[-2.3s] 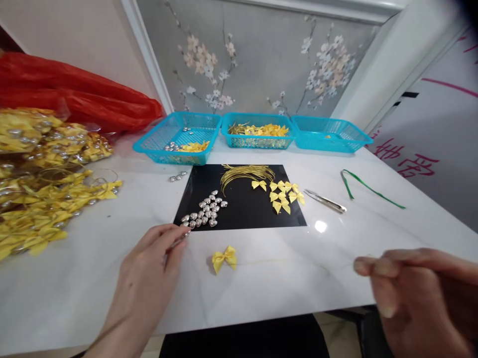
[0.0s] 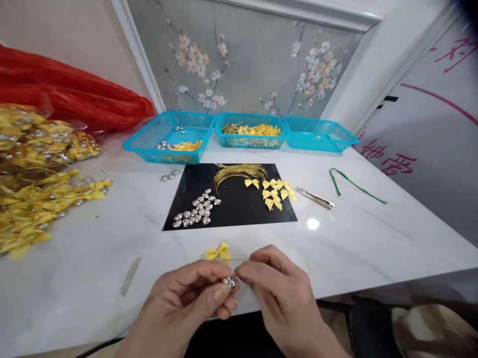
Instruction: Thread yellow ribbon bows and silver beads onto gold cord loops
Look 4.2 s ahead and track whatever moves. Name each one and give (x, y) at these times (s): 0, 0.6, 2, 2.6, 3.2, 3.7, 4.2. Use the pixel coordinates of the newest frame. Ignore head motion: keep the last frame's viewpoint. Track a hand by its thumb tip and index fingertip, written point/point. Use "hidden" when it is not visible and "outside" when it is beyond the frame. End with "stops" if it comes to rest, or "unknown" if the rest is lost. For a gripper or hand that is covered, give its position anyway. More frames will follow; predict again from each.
yellow ribbon bow: (218, 254) (218, 254) (215, 252) (227, 259) (229, 259) (228, 259) (233, 262)
silver heart bead: (231, 283) hidden (225, 263) (226, 269) hidden hidden hidden
left hand: (228, 281)/(232, 284) (227, 264)/(240, 258) (211, 246)/(210, 248) (221, 257)/(221, 255) (222, 258)/(224, 262) (221, 260)/(223, 263) (221, 267)/(227, 264)
right hand: (256, 269)/(231, 281) (245, 264)/(228, 265) unknown

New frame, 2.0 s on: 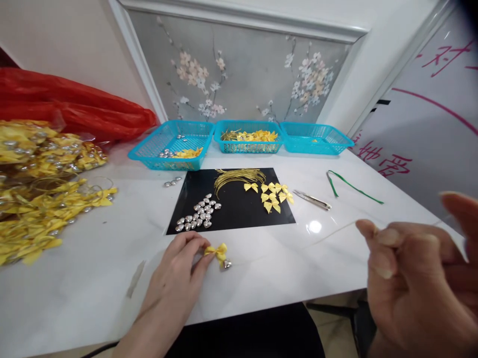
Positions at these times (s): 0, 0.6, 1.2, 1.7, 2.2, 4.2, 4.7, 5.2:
yellow ribbon bow: (217, 253) (227, 258) (228, 258) (228, 258) (232, 260) (232, 279) (236, 280) (229, 273)
silver heart bead: (226, 265) (226, 269) hidden hidden hidden hidden hidden (222, 281)
left hand: (213, 248)/(211, 250) (222, 257)/(222, 256) (223, 258)/(224, 262) (222, 260)/(224, 263) (221, 266)/(228, 263) unknown

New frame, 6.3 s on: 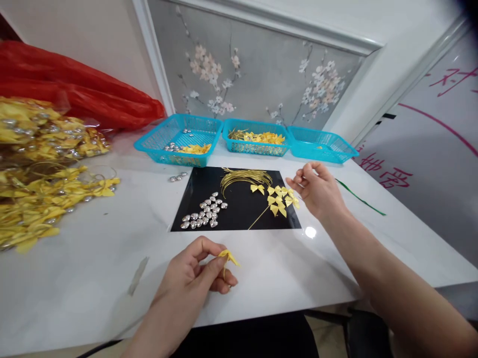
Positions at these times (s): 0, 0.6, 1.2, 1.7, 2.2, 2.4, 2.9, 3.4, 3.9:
yellow ribbon bow: (228, 257) (232, 262) (241, 265) (247, 272) (249, 272) (248, 270) (251, 272) (252, 285) (255, 290)
silver heart bead: (229, 285) (229, 283) (237, 275) (254, 278) (247, 283) (248, 282) (249, 288) (244, 297) (245, 298)
needle with thin thread: (290, 185) (325, 175) hidden hidden hidden hidden hidden hidden hidden
left hand: (228, 252)/(225, 260) (231, 258)/(228, 267) (229, 271)/(238, 273) (235, 277)/(240, 273) (235, 280)/(249, 277) (233, 280)/(244, 272) (232, 282)/(249, 270) (235, 280)/(245, 273) (239, 280)/(246, 284)
right hand: (303, 157)/(307, 171) (339, 151)/(343, 160) (263, 266)/(254, 263) (257, 277)/(251, 280) unknown

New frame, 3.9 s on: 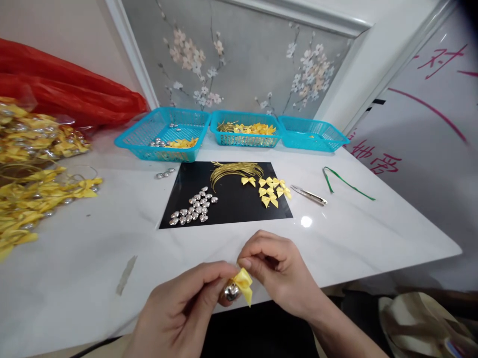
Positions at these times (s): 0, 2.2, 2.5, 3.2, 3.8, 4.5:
yellow ribbon bow: (242, 283) (238, 281) (237, 279) (242, 297) (229, 301) (233, 269)
silver heart bead: (232, 292) (232, 295) (231, 293) (232, 303) (219, 310) (235, 273)
needle with thin thread: hidden hidden hidden (246, 270) (229, 267) hidden
right hand: (241, 261)/(240, 273) (248, 281)/(246, 296) (246, 283)/(248, 302) (255, 264)/(250, 274) (241, 280)/(224, 272) (250, 260)/(246, 275)

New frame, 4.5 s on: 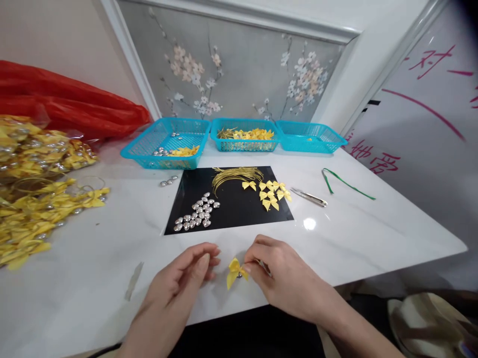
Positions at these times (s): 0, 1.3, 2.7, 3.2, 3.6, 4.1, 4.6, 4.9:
yellow ribbon bow: (237, 271) (239, 261) stops
gold cord: hidden hidden (260, 224) (262, 261) (256, 275) (250, 285) stops
left hand: (209, 253)/(214, 251) (218, 191)/(214, 182) (268, 241)/(261, 244) (261, 274)/(268, 277) (256, 283)/(257, 300) (256, 297)/(253, 321) (250, 302)/(248, 313) (251, 299)/(246, 312)
right hand: (253, 263)/(250, 278) (314, 222)/(304, 215) (262, 221)/(254, 224) (260, 234)/(245, 230) (264, 255)/(241, 238) (261, 269)/(230, 254) stops

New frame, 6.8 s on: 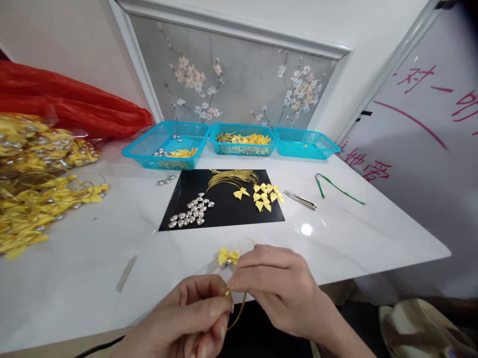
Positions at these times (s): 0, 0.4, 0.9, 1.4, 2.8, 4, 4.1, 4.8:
yellow ribbon bow: (229, 257) (229, 257) (229, 257) (229, 257) (229, 257) (244, 262) (242, 261) (243, 265)
silver heart bead: (229, 264) (229, 264) (229, 264) (229, 264) (229, 264) (244, 256) stops
gold cord: (239, 312) (238, 294) (237, 291) (236, 289) (238, 292) (249, 294) (245, 294) (247, 298)
needle with thin thread: (245, 246) (233, 270) (231, 272) (234, 276) (239, 272) hidden hidden hidden
left hand: (226, 295)/(224, 301) (234, 283)/(232, 274) (227, 279)/(237, 281) (225, 281)/(236, 291) (229, 282)/(241, 289) (241, 259)/(242, 265) (237, 259)/(238, 259) (227, 268)/(243, 268)
right hand: (247, 274)/(224, 295) (248, 278)/(234, 292) (249, 274)/(233, 288) (250, 276)/(233, 290) (250, 278)/(238, 293) (256, 271)/(241, 282) (257, 270)/(241, 279) (258, 269)/(247, 285)

